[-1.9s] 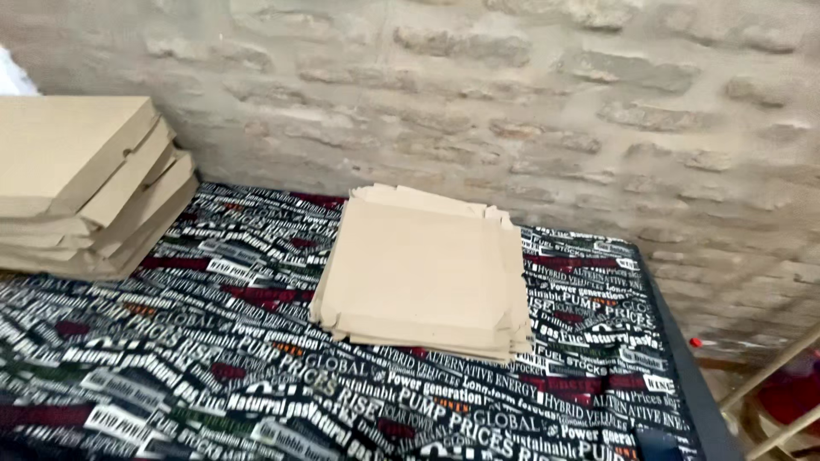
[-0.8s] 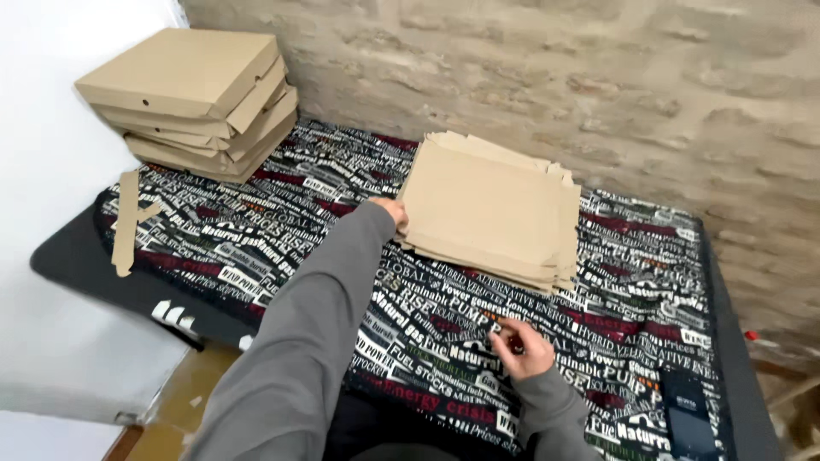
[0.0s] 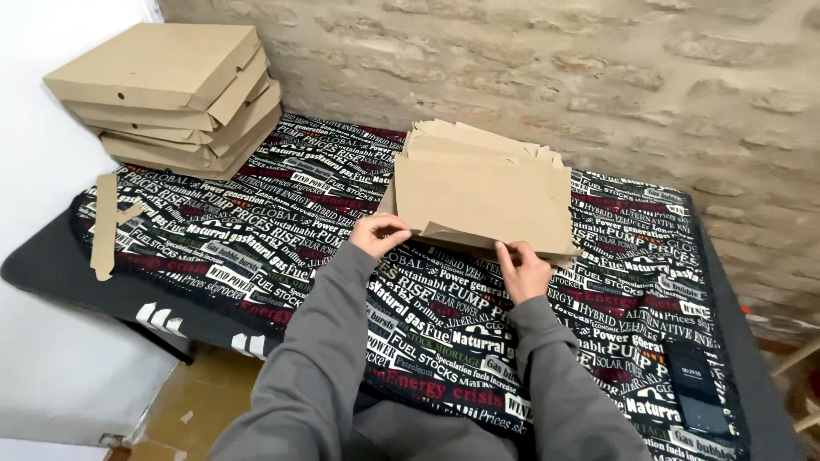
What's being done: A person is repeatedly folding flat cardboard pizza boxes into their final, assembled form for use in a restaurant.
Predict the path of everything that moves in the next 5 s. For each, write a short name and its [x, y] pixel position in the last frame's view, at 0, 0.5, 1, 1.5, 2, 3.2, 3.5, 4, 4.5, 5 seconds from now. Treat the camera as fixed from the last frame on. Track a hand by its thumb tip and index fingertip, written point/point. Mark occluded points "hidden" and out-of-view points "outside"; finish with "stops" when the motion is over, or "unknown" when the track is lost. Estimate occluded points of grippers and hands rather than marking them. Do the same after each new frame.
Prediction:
left hand: [407, 235]/[406, 230] [423, 254]/[421, 250] [424, 256]/[420, 238] [405, 239]/[401, 236] [388, 235]/[380, 214] [461, 280]/[450, 275] [457, 278]/[445, 272] [459, 282]/[452, 272] [457, 278]/[451, 274] [405, 237]/[413, 218]
right hand: [497, 245]/[506, 248] [484, 265]/[496, 267] [478, 270]/[484, 265] [570, 247]/[578, 246] [521, 260]/[532, 232] [477, 273]/[481, 272] [475, 277]/[473, 272] [468, 284]/[467, 279] [480, 273]/[473, 260] [525, 253]/[530, 248]

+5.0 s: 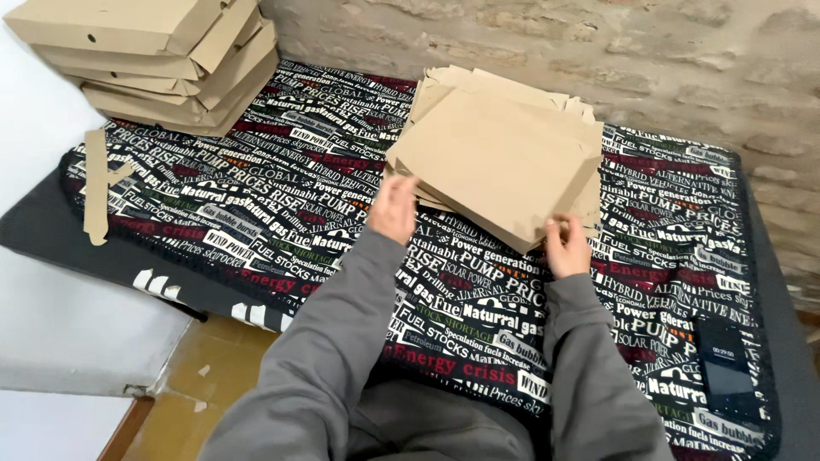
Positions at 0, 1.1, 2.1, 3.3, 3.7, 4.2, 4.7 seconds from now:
cardboard pizza box lid: [493, 163] [502, 166] [497, 158] [258, 200] [248, 198] stops
cardboard pizza box base: hidden hidden hidden [501, 154] [501, 154] [506, 151] [510, 168]
left hand: [411, 203]/[420, 181] [418, 206]/[418, 204] [420, 206]/[418, 202] [157, 253]/[143, 245] [124, 227]/[131, 200] [414, 195]/[417, 184] [445, 214]/[448, 212]
right hand: [545, 221]/[552, 214] [548, 244]/[544, 241] [589, 214]/[600, 209] [522, 242]/[529, 228] [525, 241]/[535, 222] [535, 237]/[553, 210] [533, 225]/[542, 220]

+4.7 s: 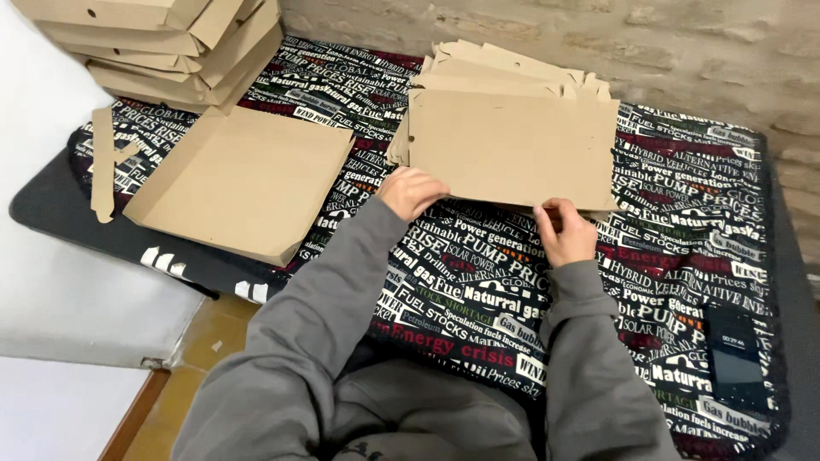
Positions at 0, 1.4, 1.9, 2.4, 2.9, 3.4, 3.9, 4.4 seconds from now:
cardboard pizza box base: [512, 149] [515, 150] [492, 156] [465, 153] [489, 155] [490, 155] [492, 149] [503, 136]
left hand: [444, 196]/[447, 194] [421, 205]/[418, 203] [384, 188]/[372, 161] [469, 255]/[467, 239] [469, 253]/[462, 251] [466, 242]/[460, 238] [460, 242]/[454, 236] [417, 201]/[413, 199]
right hand: [535, 208]/[545, 203] [610, 199]/[610, 193] [561, 219]/[568, 185] [493, 238]/[495, 224] [496, 231]/[503, 229] [487, 235]/[492, 233] [480, 235]/[484, 216] [599, 192]/[613, 199]

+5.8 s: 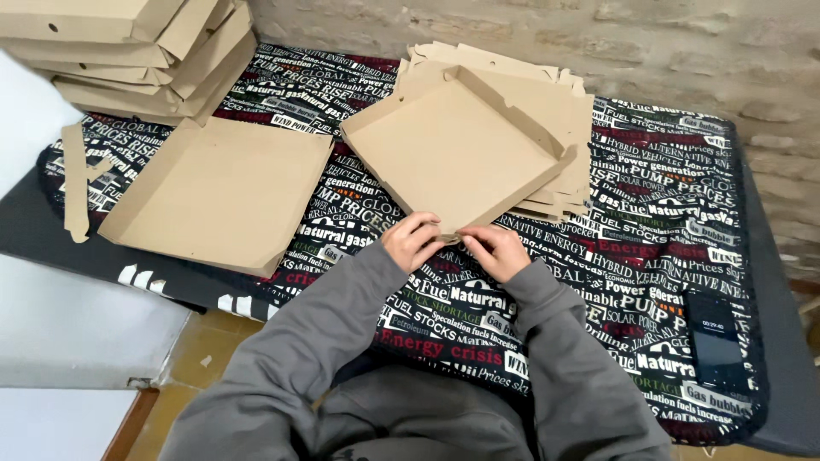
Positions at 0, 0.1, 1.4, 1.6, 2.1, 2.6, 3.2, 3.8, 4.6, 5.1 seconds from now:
cardboard pizza box lid: [220, 195] [220, 195] [220, 195] [220, 195] [220, 195] [220, 195] [220, 195] [217, 193] [449, 139] [515, 201]
cardboard pizza box base: [455, 151] [454, 148] [478, 129] [455, 139] [455, 141] [461, 147] [483, 166] [479, 171] [527, 276] hidden
left hand: [445, 240]/[439, 236] [446, 239]/[439, 231] [402, 207]/[396, 201] [394, 209]/[391, 198] [398, 206]/[397, 203] [394, 206]/[375, 187] [409, 225]/[393, 204] [289, 256]/[269, 252] [248, 257]/[282, 264] [415, 247]/[387, 240]
right hand: [463, 236]/[457, 229] [463, 238]/[457, 229] [568, 199]/[573, 183] [537, 202]/[537, 180] [548, 196]/[547, 186] [554, 193]/[547, 195] [550, 218]/[560, 231] [548, 232]/[559, 221] [595, 283]/[603, 237] [583, 265]/[590, 261]

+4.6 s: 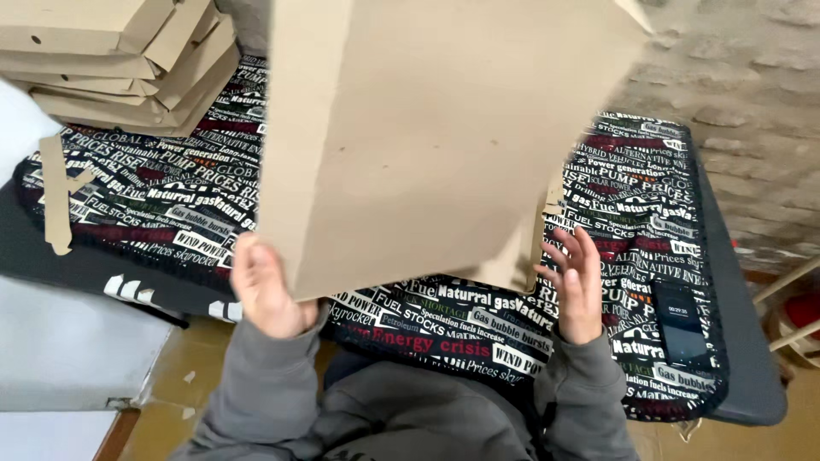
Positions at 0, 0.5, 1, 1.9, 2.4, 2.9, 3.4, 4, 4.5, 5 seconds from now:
cardboard pizza box lid: [436, 134] [496, 197] [466, 201] [473, 223] [434, 256] [419, 267] [430, 297] [415, 269] [434, 259] [455, 264]
left hand: [251, 245]/[283, 252] [404, 243]/[376, 238] [390, 250]/[367, 251] [350, 280]/[353, 254] [315, 183]/[324, 180] [314, 175]/[309, 147] [318, 236]/[320, 209] [274, 222]/[254, 183] [285, 217]/[304, 216] [305, 256]/[313, 229]
right hand: [572, 267]/[578, 227] [561, 255]/[567, 252] [533, 244]/[545, 247] [554, 299]/[563, 276] [529, 306]/[530, 283] [521, 299]/[520, 281] [536, 296]/[526, 285] [550, 290]/[530, 262] [558, 277]/[536, 244] [568, 277]/[593, 257]

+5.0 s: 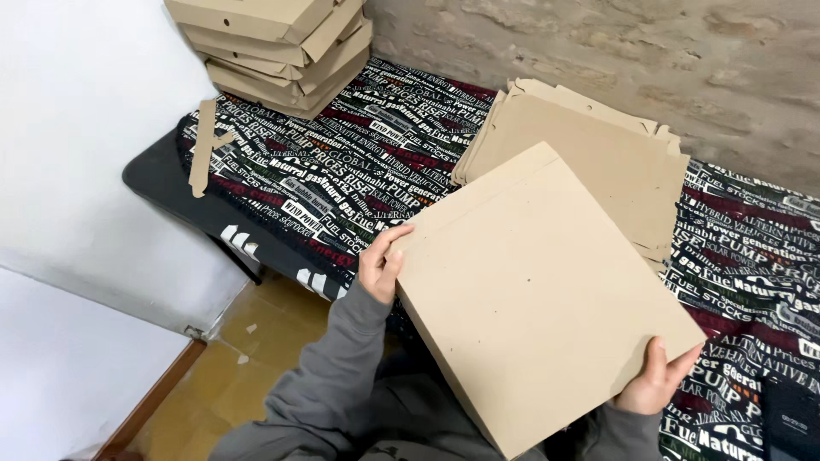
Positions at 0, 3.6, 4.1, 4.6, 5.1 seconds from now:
cardboard pizza box lid: [541, 295] outside stops
flat cardboard pizza box blank: [596, 160] [596, 160] [577, 168] [575, 169] [558, 178]
left hand: [398, 250]/[408, 227] [442, 148]/[446, 134] [460, 174]/[465, 180] [494, 200]/[495, 203] [471, 215]/[472, 214]
right hand: [661, 342]/[696, 329] [546, 353]/[554, 330] [548, 347]/[556, 323] [571, 312]/[608, 273] [564, 231]/[572, 226]

